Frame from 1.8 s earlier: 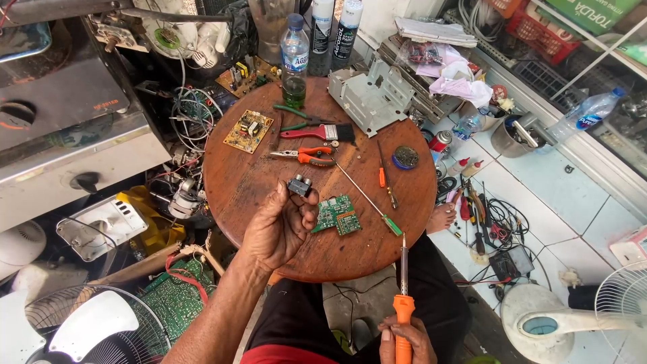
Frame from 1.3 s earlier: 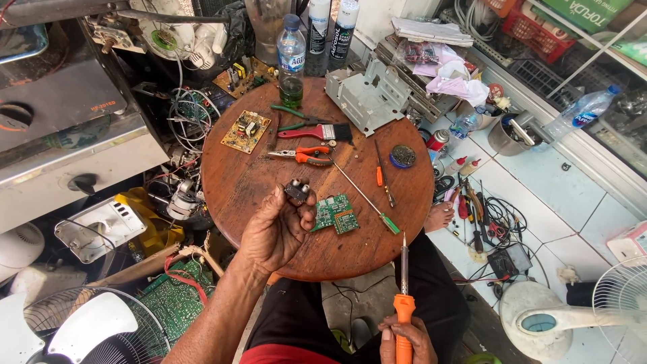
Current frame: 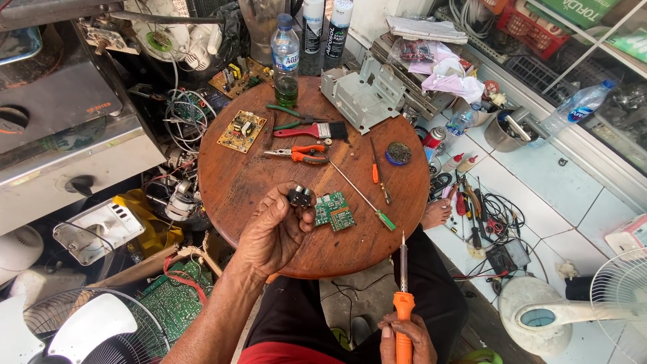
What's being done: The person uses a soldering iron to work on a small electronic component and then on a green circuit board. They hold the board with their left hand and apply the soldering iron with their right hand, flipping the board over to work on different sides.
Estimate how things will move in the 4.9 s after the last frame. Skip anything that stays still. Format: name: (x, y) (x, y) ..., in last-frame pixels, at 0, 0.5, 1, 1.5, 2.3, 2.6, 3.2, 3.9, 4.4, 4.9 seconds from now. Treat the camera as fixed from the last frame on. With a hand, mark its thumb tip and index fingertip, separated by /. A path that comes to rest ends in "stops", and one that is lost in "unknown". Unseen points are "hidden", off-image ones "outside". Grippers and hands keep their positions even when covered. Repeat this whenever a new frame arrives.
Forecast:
orange-handled soldering iron: (403, 303) (404, 305) (403, 305) (396, 315) (364, 318) (364, 319) (361, 314) (339, 291) (343, 299) (348, 303)
small black RCA connector: (299, 196) (301, 199) (300, 198) (307, 209) (312, 234) (315, 235) (318, 239) (290, 233) stops
left hand: (285, 204)/(296, 193) (286, 208)/(295, 198) (286, 206)/(297, 201) (308, 225)/(295, 210) (315, 249)/(308, 228) (319, 246)/(313, 230) (320, 246)/(313, 232) (296, 244)/(287, 226) (296, 243)/(287, 225) (297, 250)/(293, 225)
right hand: (386, 327)/(391, 324) (388, 328)/(393, 326) (387, 329)/(392, 327) (385, 359)/(387, 343) (375, 356)/(380, 336) (376, 359)/(382, 336) (370, 353)/(373, 333) (340, 324)/(346, 303) (351, 334)/(356, 313) (358, 341)/(362, 317)

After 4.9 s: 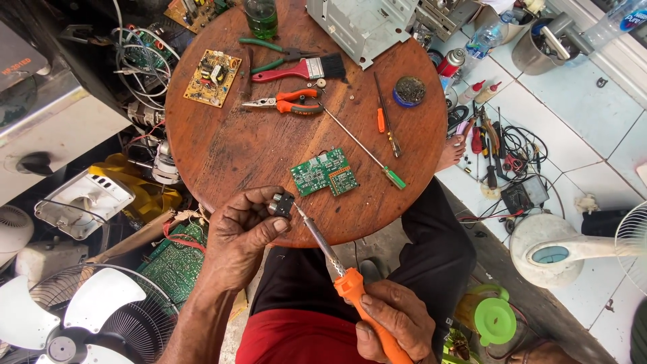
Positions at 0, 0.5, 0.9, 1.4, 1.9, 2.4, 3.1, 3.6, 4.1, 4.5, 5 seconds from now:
orange-handled soldering iron: (350, 283) (349, 284) (351, 284) (351, 284) (352, 285) (373, 281) (415, 278) (403, 274) (396, 272) (394, 272) (400, 272)
small black RCA connector: (281, 205) (284, 207) (284, 208) (287, 209) (289, 211) (286, 207) (271, 174) (263, 150) (264, 147) (282, 130) (281, 132)
left hand: (286, 225)/(280, 195) (290, 228)/(278, 195) (292, 223)/(282, 198) (292, 225)/(282, 200) (294, 226)/(287, 199) (292, 222)/(272, 209) (275, 183)/(270, 169) (263, 158)/(265, 144) (262, 160)/(252, 142) (285, 141)/(282, 122) (280, 146)/(284, 116)
right hand: (362, 324)/(366, 298) (361, 325)/(365, 301) (363, 326)/(369, 301) (363, 326)/(369, 301) (362, 328)/(368, 300) (383, 324)/(394, 297) (417, 310)/(429, 291) (404, 305)/(415, 287) (398, 303)/(409, 285) (396, 304)/(405, 284) (402, 304)/(413, 285)

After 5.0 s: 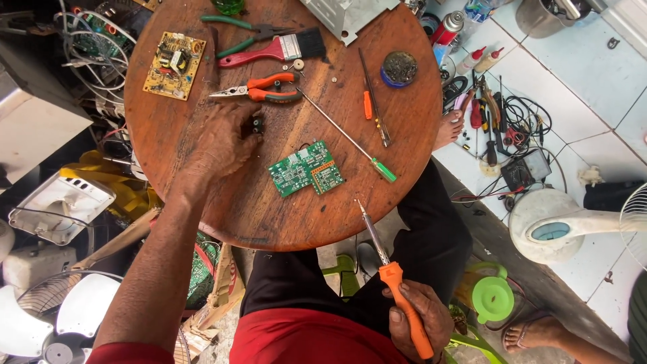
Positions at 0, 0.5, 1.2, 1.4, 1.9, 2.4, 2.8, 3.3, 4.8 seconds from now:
orange-handled soldering iron: (391, 274) (393, 274) (386, 268) (374, 270) (377, 273) (384, 274) (385, 283) (382, 288) (390, 290)
small black RCA connector: (257, 124) (300, 98) (318, 65) stops
green and brown circuit board: (305, 170) (305, 170) (305, 170) (305, 170) (305, 170) (305, 170) (302, 169) (294, 175) (276, 168)
left hand: (257, 139)/(260, 105) (301, 102)/(300, 93) (258, 122)/(261, 120) (245, 163)/(236, 145) (253, 153)/(252, 155) (303, 211)/(277, 154) (298, 196)/(271, 163) (286, 211)/(253, 171) (245, 183)/(281, 176)
right hand: (394, 309)/(405, 288) (397, 308)/(406, 287) (389, 302)/(399, 282) (377, 304)/(387, 282) (380, 306)/(390, 285) (386, 308)/(396, 286) (388, 317)/(397, 296) (384, 325)/(395, 304) (393, 327)/(403, 306)

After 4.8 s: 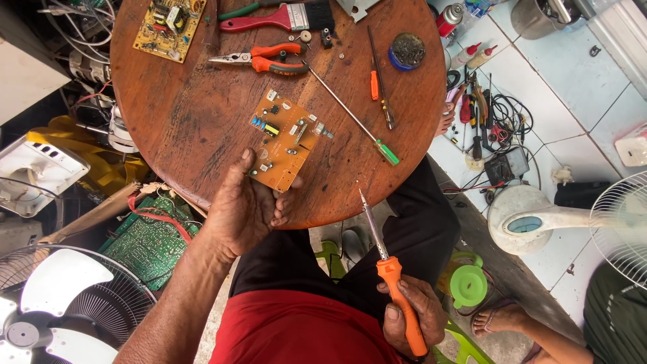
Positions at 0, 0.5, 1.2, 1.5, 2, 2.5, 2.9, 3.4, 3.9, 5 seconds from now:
orange-handled soldering iron: (389, 269) (389, 270) (389, 269) (390, 270) (430, 231) (444, 187) (452, 189) (451, 188) (474, 199) (453, 182)
green and brown circuit board: (282, 141) (284, 139) (280, 143) (279, 143) (301, 174) (331, 203) (333, 208) (338, 209) (342, 217) (340, 232)
left hand: (251, 152)/(285, 150) (250, 153)/(292, 155) (245, 150)/(299, 181) (250, 156)/(287, 156) (267, 191)/(300, 193) (292, 218)/(330, 228) (296, 223)/(336, 237) (300, 228)/(336, 230) (302, 233)/(342, 245) (311, 265)/(353, 263)
right hand: (392, 304)/(401, 284) (390, 304)/(400, 285) (393, 305)/(403, 285) (392, 303)/(402, 284) (396, 261)/(419, 257) (392, 222)/(431, 217) (397, 222)/(436, 219) (406, 224)/(437, 217) (405, 232)/(451, 233) (404, 221)/(440, 215)

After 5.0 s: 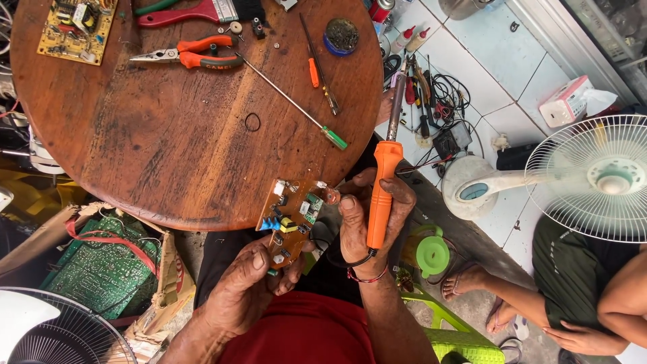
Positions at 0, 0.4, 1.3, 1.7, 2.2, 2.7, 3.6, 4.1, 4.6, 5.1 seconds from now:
orange-handled soldering iron: (388, 156) (383, 154) (394, 163) (378, 161) (369, 161) (371, 161) (376, 168) (382, 168) (376, 164) (373, 195)
green and brown circuit board: (289, 220) (289, 222) (285, 218) (279, 214) (277, 216) (275, 218) (274, 213) (281, 205) (275, 175) (199, 148)
left hand: (261, 257)/(309, 250) (258, 260)/(306, 252) (251, 245)/(304, 248) (245, 239)/(303, 245) (243, 242)/(293, 243) (240, 244)/(295, 245) (240, 239)/(291, 238) (235, 226)/(292, 244) (252, 216)/(257, 214) (166, 165)/(174, 174)
right hand: (349, 200)/(381, 188) (353, 200)/(378, 187) (348, 211)/(385, 199) (347, 210)/(371, 190) (341, 206)/(365, 193) (334, 210)/(368, 195) (336, 207)/(358, 199) (342, 205)/(368, 200) (335, 194)/(366, 190) (350, 228)/(365, 221)

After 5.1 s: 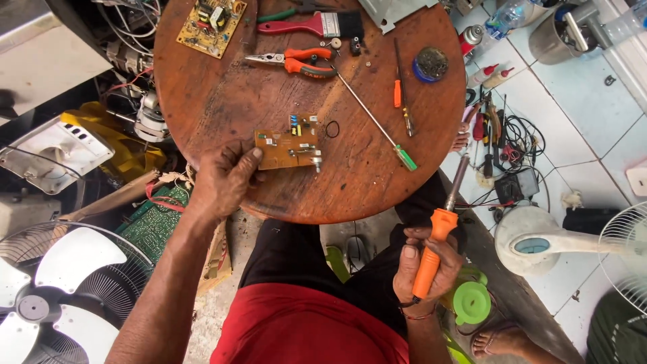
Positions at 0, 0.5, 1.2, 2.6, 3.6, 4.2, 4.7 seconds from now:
orange-handled soldering iron: (443, 221) (410, 209) (406, 212) (393, 230) (393, 256) (367, 184) (346, 182)
green and brown circuit board: (287, 144) (275, 135) (275, 136) (270, 123) (292, 139) (322, 181) (314, 179)
left hand: (257, 154)/(261, 162) (240, 145)/(252, 140) (242, 140)/(246, 148) (263, 138)/(259, 130) (278, 156)/(275, 142) (318, 193)/(318, 186) (315, 195)/(319, 174)
right hand: (412, 248)/(430, 244) (386, 239)/(398, 229) (386, 240)/(396, 231) (375, 261)/(383, 251) (374, 286)/(382, 277) (334, 223)/(355, 208) (320, 210)/(335, 200)

